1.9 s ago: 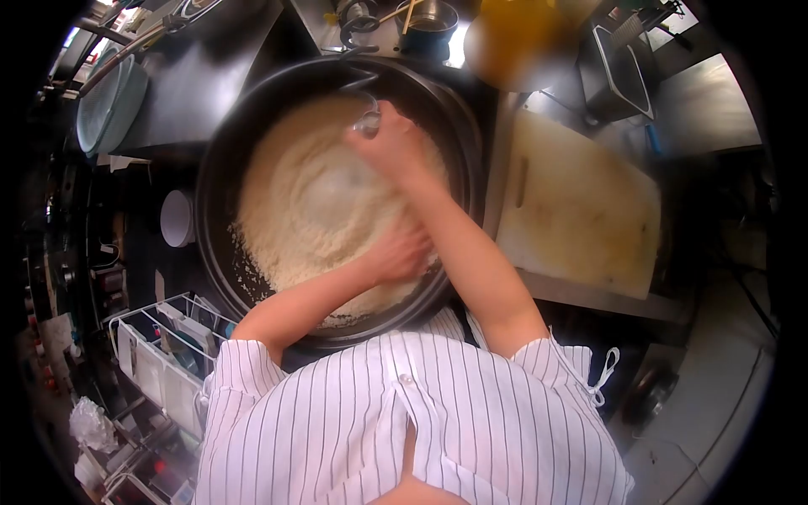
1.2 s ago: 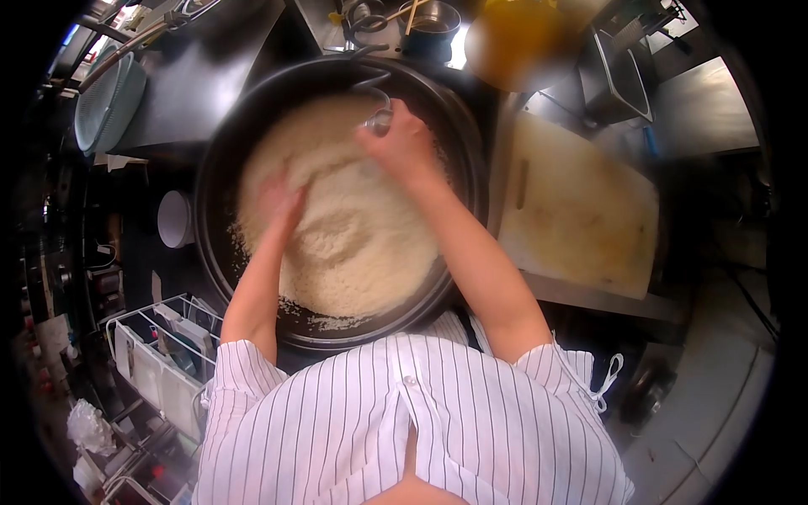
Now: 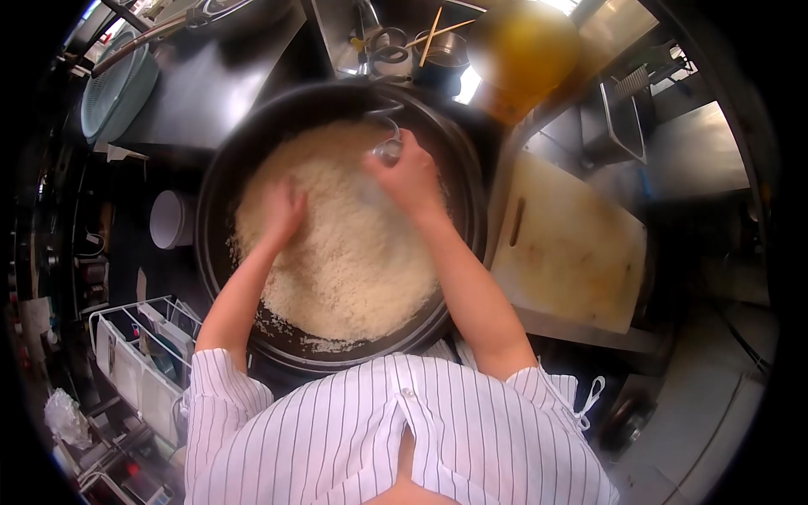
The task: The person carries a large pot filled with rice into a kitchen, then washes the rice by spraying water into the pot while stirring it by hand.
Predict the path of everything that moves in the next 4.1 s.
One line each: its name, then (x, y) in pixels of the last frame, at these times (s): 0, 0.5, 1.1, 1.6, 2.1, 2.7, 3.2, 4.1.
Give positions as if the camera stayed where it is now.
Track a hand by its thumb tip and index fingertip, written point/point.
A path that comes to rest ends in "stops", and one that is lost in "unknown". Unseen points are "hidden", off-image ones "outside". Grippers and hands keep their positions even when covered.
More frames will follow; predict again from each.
metal spray nozzle with coiled hose: (388, 150) (394, 147) (388, 157) (364, 165) (376, 159) (379, 156) (388, 155) (381, 161)
left hand: (307, 194)/(296, 178) (399, 183)/(402, 175) (322, 187)/(308, 163) (374, 229)/(374, 204) (292, 211)/(271, 216) (365, 232)/(362, 238) (408, 314)/(429, 289) (365, 294)/(376, 274)
right hand: (370, 155)/(391, 140) (373, 152)/(394, 138) (370, 162)/(391, 147) (348, 173)/(366, 156) (357, 169)/(377, 153) (358, 166)/(378, 149) (368, 164)/(388, 148) (364, 171)/(383, 154)

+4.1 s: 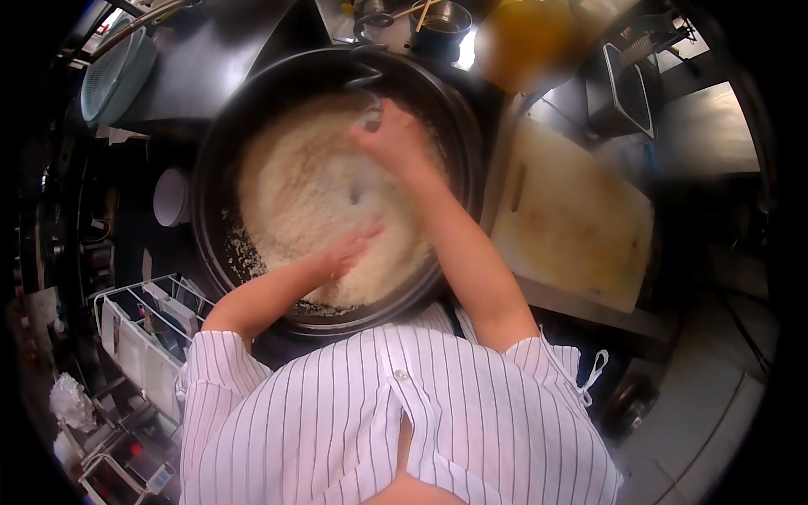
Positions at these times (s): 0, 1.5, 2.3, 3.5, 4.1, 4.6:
metal spray nozzle with coiled hose: (371, 117) (377, 120) (377, 114) (378, 115) (391, 110) (385, 111)
left hand: (362, 260)/(373, 240) (364, 176)/(370, 164) (273, 122)/(271, 126) (327, 106)/(320, 101) (392, 264)/(394, 250) (333, 146)/(320, 122)
right hand: (352, 128)/(373, 111) (360, 125)/(381, 110) (356, 124)/(377, 107) (358, 122)/(378, 105) (375, 116)/(395, 102) (370, 118)/(390, 106)

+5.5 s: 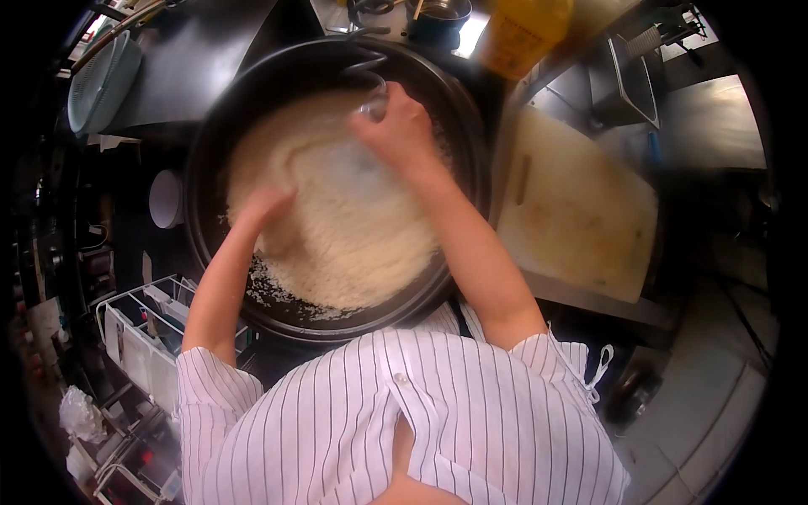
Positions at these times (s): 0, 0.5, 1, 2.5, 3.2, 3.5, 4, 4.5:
metal spray nozzle with coiled hose: (374, 105) (378, 102) (376, 102) (377, 107) (375, 99) (373, 107) (376, 103) (357, 118)
left hand: (298, 183)/(280, 195) (352, 159)/(370, 165) (394, 279)/(419, 259) (348, 150)/(347, 123) (360, 218)/(366, 196) (383, 190)/(389, 171) (323, 166)/(315, 146) (370, 161)/(365, 154)
right hand: (356, 114)/(380, 100) (361, 112)/(384, 98) (358, 113)/(380, 101) (363, 113)/(385, 101) (357, 108)/(380, 95) (356, 117)/(376, 104) (356, 116)/(379, 102) (338, 132)/(353, 120)

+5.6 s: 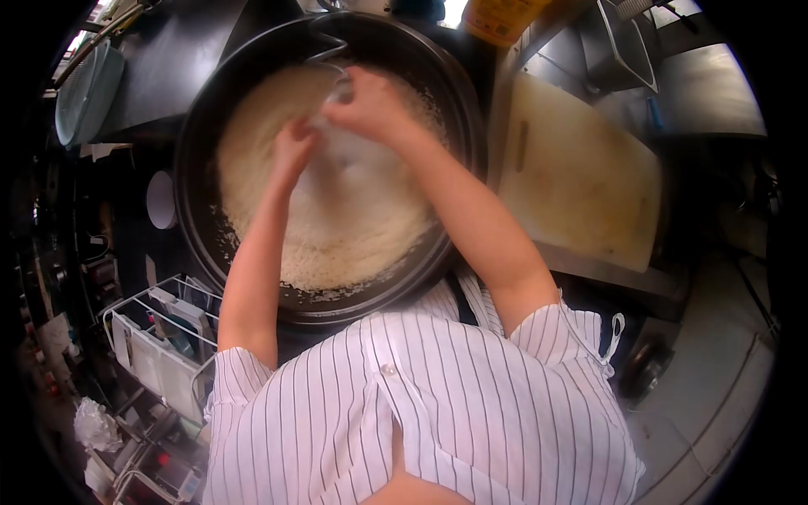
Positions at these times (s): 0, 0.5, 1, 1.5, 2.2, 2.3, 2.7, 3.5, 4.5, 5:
metal spray nozzle with coiled hose: (341, 91) (355, 82) (354, 78) (357, 75) (366, 70) (371, 66) (363, 71) (363, 72) (362, 73) (354, 79)
left hand: (314, 134)/(305, 118) (295, 94)/(292, 91) (304, 163)/(298, 139) (378, 152)/(363, 132) (364, 65)/(372, 61) (394, 89)/(399, 75) (382, 270)/(375, 265) (384, 124)/(370, 105) (383, 180)/(389, 153) (270, 145)/(259, 126)
right hand: (327, 108)/(347, 89) (337, 95)/(356, 73) (333, 92)/(350, 74) (338, 87)/(355, 71) (344, 79)/(362, 60) (347, 75)/(367, 58) (339, 82)/(359, 62) (340, 83)/(360, 65) (341, 85)/(361, 66) (331, 92)/(350, 71)

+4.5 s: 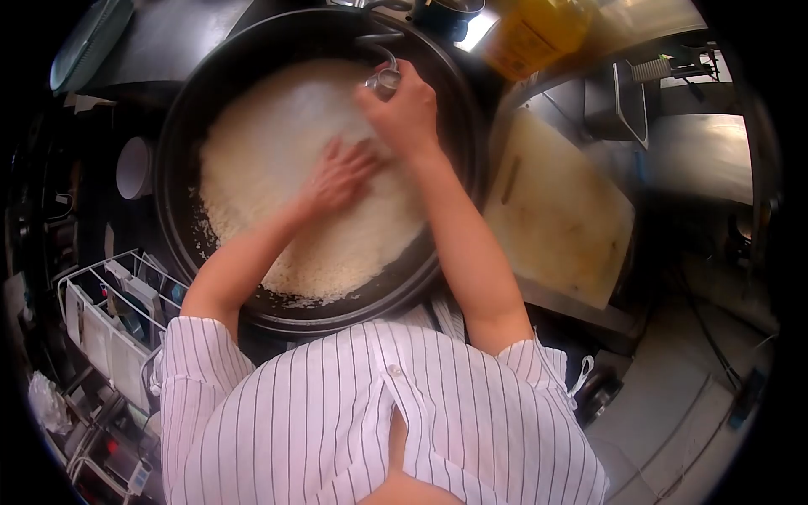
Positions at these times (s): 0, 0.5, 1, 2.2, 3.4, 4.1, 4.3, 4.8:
metal spray nozzle with coiled hose: (385, 81) (376, 85) (376, 79) (388, 80) (380, 77) (388, 81) (370, 87) (356, 96)
left hand: (373, 192)/(384, 165) (263, 132)/(255, 110) (312, 215)/(290, 228) (389, 200)/(383, 167) (316, 253)/(339, 237) (315, 137)/(317, 113) (311, 143)/(305, 129) (335, 131)/(352, 135)
right hand: (362, 89)/(385, 74) (351, 93)/(372, 76) (353, 88)/(374, 76) (364, 87)/(386, 80) (357, 86)/(378, 76) (365, 91)/(388, 80) (347, 98)/(366, 86) (334, 109)/(353, 96)

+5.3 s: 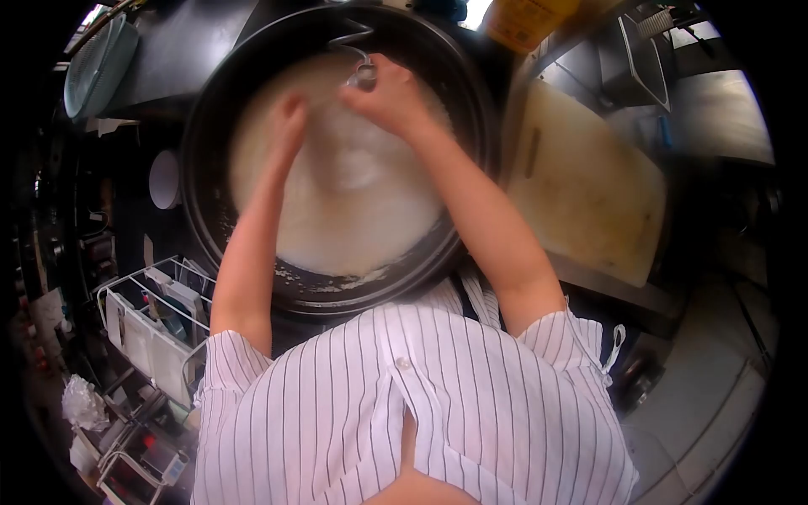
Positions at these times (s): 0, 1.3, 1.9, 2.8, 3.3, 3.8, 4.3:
metal spray nozzle with coiled hose: (364, 76) (382, 69) stops
left hand: (304, 101)/(300, 92) (335, 73)/(317, 61) (409, 239)/(425, 211) (383, 259)/(369, 250) (397, 195)/(399, 169) (295, 171)/(299, 147) (417, 183)/(424, 168)
right hand: (342, 90)/(360, 69) (361, 77)/(379, 62) (355, 78)/(374, 59) (354, 78)/(376, 62) (359, 79)/(381, 62) stops

